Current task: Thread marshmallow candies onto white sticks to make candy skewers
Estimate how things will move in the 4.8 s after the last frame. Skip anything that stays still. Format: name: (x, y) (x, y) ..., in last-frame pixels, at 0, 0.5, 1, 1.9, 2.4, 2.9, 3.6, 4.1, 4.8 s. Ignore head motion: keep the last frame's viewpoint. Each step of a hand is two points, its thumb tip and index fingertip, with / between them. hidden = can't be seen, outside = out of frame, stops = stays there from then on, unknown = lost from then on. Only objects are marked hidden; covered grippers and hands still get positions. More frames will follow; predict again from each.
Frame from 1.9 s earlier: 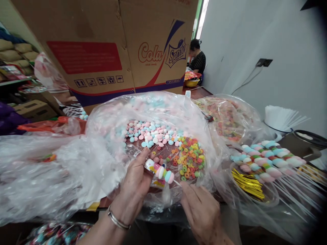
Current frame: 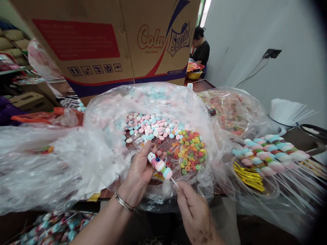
marshmallow skewer: (159, 165) (163, 162) (154, 159) (160, 155) (163, 148) (156, 162) (163, 169) (169, 176) (164, 180)
clear printed candy wrapper: (149, 154) (157, 152) (150, 154) (156, 150) (162, 145) (151, 161) (162, 169) (173, 176) (164, 181)
left hand: (152, 141)/(153, 146) (173, 155)/(170, 157) (150, 133)/(150, 138) (174, 152)/(178, 161) (174, 156)/(176, 169) (176, 203)/(181, 205) (161, 184)/(174, 187) (170, 180)/(176, 182) (175, 177)/(169, 186)
right hand: (179, 190)/(172, 195) (171, 180)/(172, 194) (174, 191)/(171, 202) (173, 179)/(169, 191) (178, 170)/(175, 163) (172, 170)/(169, 175) unknown

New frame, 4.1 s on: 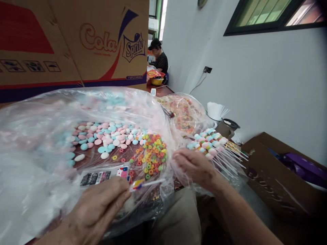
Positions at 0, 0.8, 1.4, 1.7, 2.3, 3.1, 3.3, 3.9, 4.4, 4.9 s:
marshmallow skewer: (125, 189) (118, 196) (136, 201) (132, 191) (116, 208) (128, 170) (131, 159) (113, 174) hidden hidden
clear printed candy wrapper: (129, 189) (117, 198) (135, 204) (132, 193) (114, 208) (128, 170) (131, 159) (113, 166) hidden hidden
gold twist tie: hidden hidden (141, 178) (132, 179) hidden hidden hidden hidden hidden hidden
left hand: (125, 194)/(133, 194) (129, 189)/(124, 200) (147, 184)/(145, 191) (139, 180)/(135, 185) (132, 211)/(136, 213) (134, 169)/(138, 169) (130, 165)/(135, 179) (108, 165)/(119, 174) unknown
right hand: (177, 159)/(176, 169) (200, 159)/(196, 158) (150, 179)/(148, 187) (141, 180)/(140, 192) (131, 205)/(137, 201) (139, 166)/(137, 170) (138, 150)/(133, 158) (114, 178)/(116, 187) (90, 241)/outside outside

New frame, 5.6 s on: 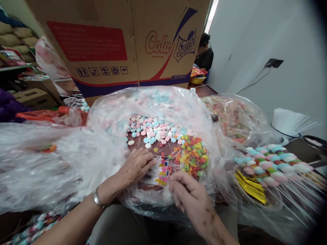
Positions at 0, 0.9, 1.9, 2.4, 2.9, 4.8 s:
marshmallow skewer: hidden hidden hidden hidden (224, 169) (179, 184)
clear printed candy wrapper: (153, 169) (173, 185) (177, 186) (175, 179) (160, 176) (158, 191)
left hand: (155, 160)/(150, 167) (172, 182)/(161, 191) (171, 185)/(171, 190) (168, 179)/(168, 186) (163, 175)/(160, 185) (178, 204)/(175, 196)
right hand: (170, 182)/(169, 188) (186, 177)/(185, 190) (243, 174)/(235, 170) (303, 194)/(294, 198) (258, 192)/(242, 179) (210, 179)/(208, 188)

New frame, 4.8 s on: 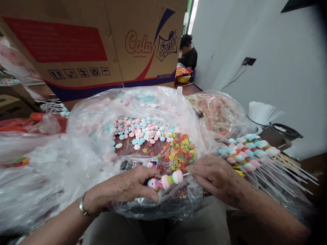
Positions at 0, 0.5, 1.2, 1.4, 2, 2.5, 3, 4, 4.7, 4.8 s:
marshmallow skewer: (166, 181) (165, 187) (166, 189) (164, 191) (159, 191) (156, 196) (155, 185) (148, 206) (147, 215) (149, 210)
clear printed candy wrapper: (143, 191) (137, 204) (137, 207) (134, 210) (147, 202) (149, 202) (152, 189) (146, 210) (144, 217) (146, 212)
left hand: (164, 201)/(162, 193) (166, 216)/(160, 201) (167, 219)/(158, 203) (165, 229)/(157, 209) (173, 215)/(165, 198) (175, 194)/(169, 196) (164, 167)/(161, 181) (164, 185)/(170, 198) (174, 201)/(164, 212) (175, 197)/(171, 205)
right hand: (194, 172)/(193, 181) (192, 171)/(189, 178) (196, 174)/(191, 180) (195, 173)/(187, 172) (186, 180)/(189, 189) (175, 178)/(175, 181) (171, 163)/(170, 162) (169, 178)/(167, 187) (172, 200)/(167, 193) (173, 196)/(175, 201)

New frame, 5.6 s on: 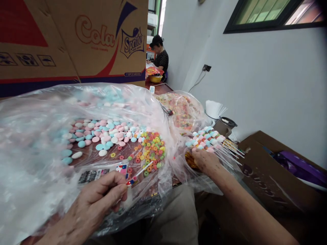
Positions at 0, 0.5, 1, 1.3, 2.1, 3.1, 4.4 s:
marshmallow skewer: (123, 189) (122, 192) (117, 202) (129, 202) (115, 211) (95, 174) hidden
clear printed candy wrapper: (122, 192) (120, 196) (115, 205) (127, 206) (111, 213) (95, 172) hidden
gold twist tie: hidden hidden (192, 144) (136, 172) hidden hidden hidden
left hand: (132, 185)/(124, 198) (131, 186)/(122, 199) (133, 186)/(126, 196) (142, 177)/(138, 186) (138, 202)/(139, 199) (72, 156)/(115, 181) (40, 212)/(42, 213)
right hand: (197, 156)/(193, 156) (198, 154)/(195, 157) (194, 150)/(192, 155) (146, 176)/(146, 187) (135, 194)/(134, 195) (118, 174)/(117, 185) (108, 213)/(109, 225)

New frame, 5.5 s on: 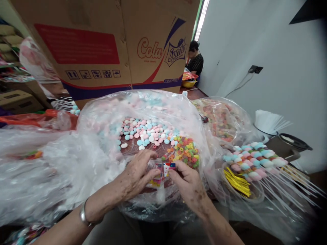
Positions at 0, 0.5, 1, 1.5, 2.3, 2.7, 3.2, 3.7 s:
marshmallow skewer: hidden hidden hidden hidden (254, 152) (196, 174) (191, 182) (183, 179)
clear printed candy wrapper: (156, 170) (159, 175) (168, 175) (166, 183) (159, 178) (153, 180) (153, 186) (151, 190)
left hand: (159, 168)/(158, 165) (166, 176)/(157, 184) unknown
right hand: (169, 170)/(167, 175) (176, 169)/(175, 177) (180, 170)/(189, 184) (239, 164)/(230, 164) (284, 178)/(276, 176) (235, 181)/(226, 179) (230, 181)/(220, 178) (221, 179)/(212, 178)

